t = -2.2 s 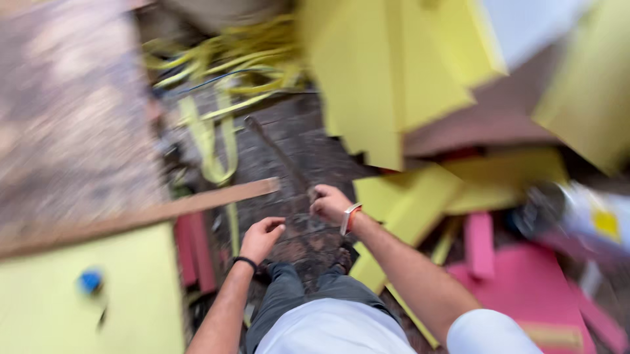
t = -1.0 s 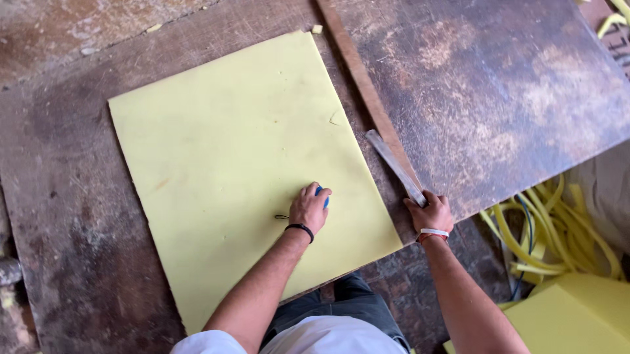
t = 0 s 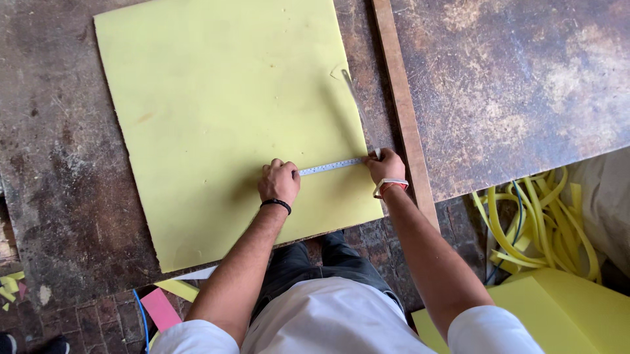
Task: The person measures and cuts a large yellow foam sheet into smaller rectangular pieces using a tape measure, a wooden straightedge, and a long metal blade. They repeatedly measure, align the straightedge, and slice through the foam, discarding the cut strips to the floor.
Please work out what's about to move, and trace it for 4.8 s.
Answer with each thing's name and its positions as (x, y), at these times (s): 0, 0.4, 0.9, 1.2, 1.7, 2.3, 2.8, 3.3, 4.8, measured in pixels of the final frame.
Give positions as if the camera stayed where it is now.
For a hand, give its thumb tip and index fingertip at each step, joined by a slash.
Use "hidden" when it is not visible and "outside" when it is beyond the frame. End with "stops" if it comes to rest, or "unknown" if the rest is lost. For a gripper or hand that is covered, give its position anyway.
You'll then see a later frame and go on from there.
long metal blade: (360, 118) (359, 161) (359, 207) (357, 210) (357, 214) (361, 221) (358, 148) (342, 121) (347, 133)
blue tape measure: (287, 176) (293, 177) (294, 178) (293, 177) (294, 177) (291, 172) (271, 62) (266, 53) (266, 55)
left hand: (295, 173)/(293, 174) (301, 175)/(301, 174) (303, 175)/(301, 176) (302, 175)/(300, 176) (301, 176)/(300, 177) (299, 169)/(299, 171) (278, 64)/(279, 66) stops
right hand: (366, 157)/(373, 157) (362, 200)/(361, 195) (362, 238)/(365, 215) (363, 238)/(363, 217) (363, 243)/(364, 223) (370, 246)/(368, 226) (358, 158)/(361, 139) (341, 130)/(343, 114) (348, 145)/(350, 127)

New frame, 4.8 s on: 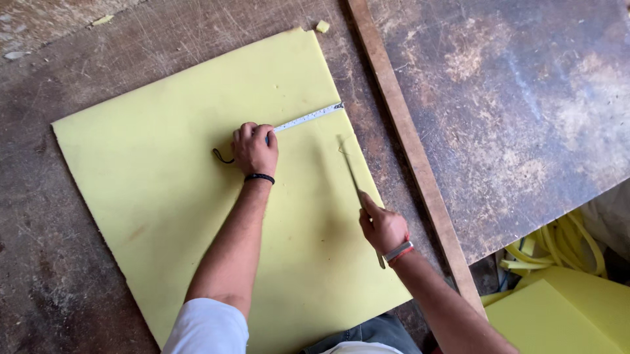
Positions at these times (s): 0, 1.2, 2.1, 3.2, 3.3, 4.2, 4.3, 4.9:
long metal blade: (360, 200) (337, 195) (325, 197) (331, 203) (348, 223) (387, 277) (378, 289) (367, 289)
blue tape measure: (262, 137) (238, 156) (240, 162) (240, 162) (241, 169) (293, 283) (294, 286) (296, 289)
left hand: (271, 132)/(271, 132) (249, 151)/(248, 151) (253, 152)/(252, 151) (256, 152)/(256, 152) (255, 158)/(255, 158) (297, 259)/(297, 259) stops
right hand: (363, 213)/(363, 193) (337, 206)/(337, 187) (328, 206)/(324, 189) (339, 217)/(334, 198) (349, 234)/(346, 214) (392, 305)/(393, 283) (386, 312)/(385, 291) (375, 312)/(372, 293)

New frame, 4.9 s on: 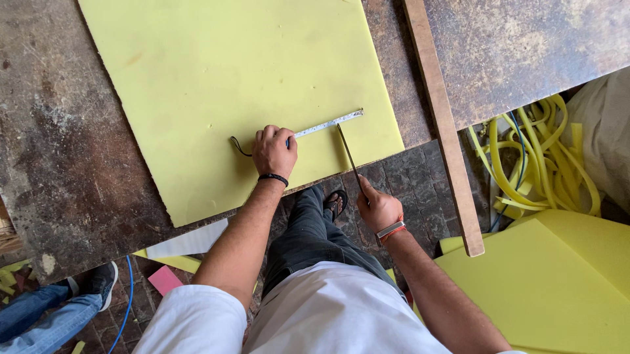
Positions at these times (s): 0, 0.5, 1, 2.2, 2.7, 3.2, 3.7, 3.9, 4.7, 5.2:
long metal blade: (355, 171) (354, 171) (356, 175) (426, 152) (389, 162) (385, 159) (376, 158) (375, 160) (378, 153) (376, 152)
blue tape measure: (283, 142) (283, 143) (284, 143) (229, 120) stops
wooden straightedge: (434, 79) (434, 79) (434, 79) (361, 79) (310, 79) (306, 75) (303, 77) (303, 76) (303, 74) (307, 72)
left hand: (291, 137)/(290, 137) (291, 137)/(290, 137) (290, 138)/(291, 139) (284, 98)/(269, 73) (340, 77)/(315, 38) stops
right hand: (361, 193)/(360, 175) (360, 194)/(359, 176) (364, 199)/(361, 181) (410, 174)/(414, 179) (377, 182)/(379, 187) (374, 182)/(377, 187) (371, 174)/(373, 177) stops

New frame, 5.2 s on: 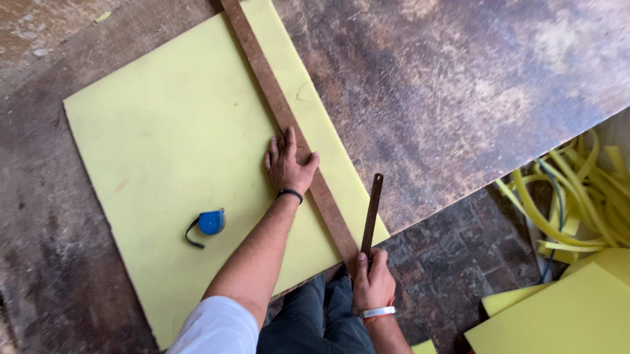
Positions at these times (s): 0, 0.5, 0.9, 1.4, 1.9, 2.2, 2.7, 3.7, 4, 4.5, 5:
long metal blade: (369, 226) (361, 160) (300, 101) (260, 32) (297, 119) (366, 256) (418, 229) outside outside outside hidden
wooden straightedge: (298, 146) (298, 142) (290, 127) (281, 111) (289, 123) (305, 158) (320, 180) (370, 343) stops
notched yellow foam strip: hidden hidden hidden hidden (319, 117) (319, 117) (319, 117) (517, 353) outside outside outside
left hand: (316, 155)/(290, 126) (310, 139)/(281, 109) (302, 168)/(279, 105) (302, 174)/(283, 117) (302, 162)/(279, 105) (302, 160)/(278, 99) (319, 216)/(320, 188) (386, 269)/(393, 266) outside outside outside
right hand: (362, 254)/(369, 254) (353, 219)/(361, 206) (316, 145)/(315, 121) (278, 62)/(272, 43) (313, 151)/(303, 119) (380, 299)/(373, 264) (421, 279)/(423, 262) outside outside outside outside

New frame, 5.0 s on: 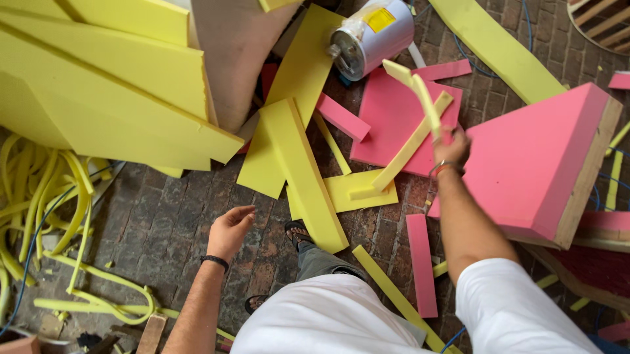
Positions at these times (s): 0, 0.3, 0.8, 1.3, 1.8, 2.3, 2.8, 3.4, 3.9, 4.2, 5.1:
wooden straightedge: (152, 334) (152, 334) (152, 334) outside outside outside outside outside outside outside outside
notched yellow foam strip: (421, 93) (369, 114) hidden hidden hidden hidden hidden hidden hidden hidden hidden
left hand: (252, 216)/(252, 209) (236, 233)/(235, 226) (176, 317)/(172, 314) outside outside outside outside outside outside outside outside
right hand: (437, 135)/(444, 128) (343, 158)/(343, 156) (160, 262)/(158, 267) outside/(109, 352) outside outside outside outside outside stops

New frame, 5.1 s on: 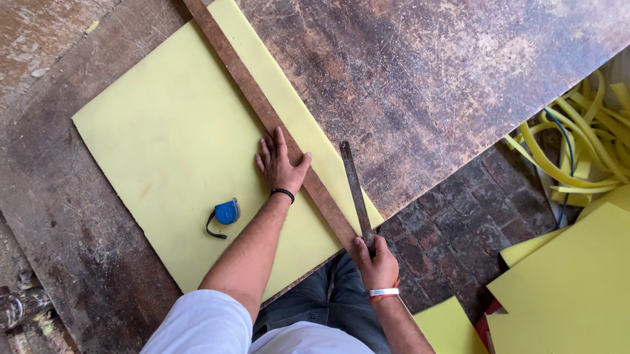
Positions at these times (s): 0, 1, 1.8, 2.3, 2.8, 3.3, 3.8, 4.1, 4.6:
long metal blade: (357, 199) (242, 44) (338, 196) (410, 282) (357, 173) (430, 104) (326, 120) (289, 136) (314, 141)
wooden straightedge: (285, 141) (252, 100) (282, 140) (309, 171) (298, 161) (370, 102) (365, 98) stops
straight yellow foam strip: hidden hidden (289, 111) (289, 111) (289, 111) (289, 111) (275, 107) (250, 107) (262, 114)
left hand: (310, 155)/(276, 126) (295, 159)/(263, 110) (299, 152)/(265, 100) (299, 142)/(270, 110) (226, 199)/(220, 178) (248, 201)/(235, 179) (262, 205)/(246, 180) stops
right hand: (357, 240)/(369, 239) (261, 75)/(254, 54) (357, 230)/(344, 199) (451, 340)/(434, 306) (373, 216)/(375, 219) (433, 155)/(437, 150) (346, 149)/(348, 153) (321, 163)/(322, 168) (340, 173)/(348, 160)

